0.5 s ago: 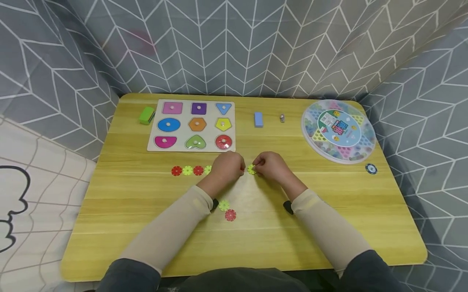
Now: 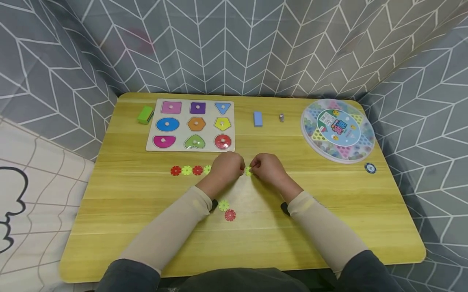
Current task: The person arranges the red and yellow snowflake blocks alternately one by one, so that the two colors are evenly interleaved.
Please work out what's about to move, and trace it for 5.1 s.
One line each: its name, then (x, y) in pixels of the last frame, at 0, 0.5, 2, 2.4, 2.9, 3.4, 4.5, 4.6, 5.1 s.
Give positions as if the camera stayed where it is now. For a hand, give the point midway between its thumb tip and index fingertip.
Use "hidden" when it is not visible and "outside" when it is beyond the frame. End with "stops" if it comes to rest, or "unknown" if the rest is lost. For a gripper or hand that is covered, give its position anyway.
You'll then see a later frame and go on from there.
red snowflake block: (230, 215) (230, 215) (249, 206) (252, 202) (259, 198) (257, 192) (263, 174) (265, 172) (261, 169)
yellow snowflake block: (223, 206) (223, 206) (244, 197) stops
right hand: (250, 169) (249, 171) (245, 202) (251, 204) (256, 201) (256, 197) (259, 174) (261, 170) (261, 166)

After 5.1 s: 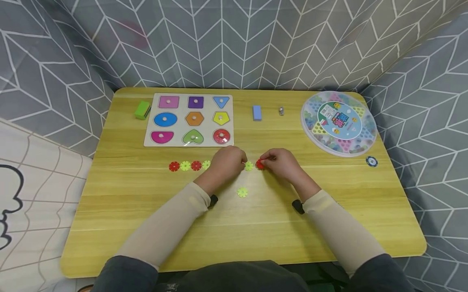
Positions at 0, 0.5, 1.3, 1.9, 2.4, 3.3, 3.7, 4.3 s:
yellow snowflake block: (242, 192) (242, 192) (242, 192) (242, 192) (243, 192) (273, 188) (274, 163) (268, 166)
left hand: (243, 164) (247, 168) (248, 168) (249, 167) (251, 168) (254, 169) stops
right hand: (260, 161) (261, 163) (260, 162) (250, 182) (239, 195) (272, 185) (275, 162) (269, 164)

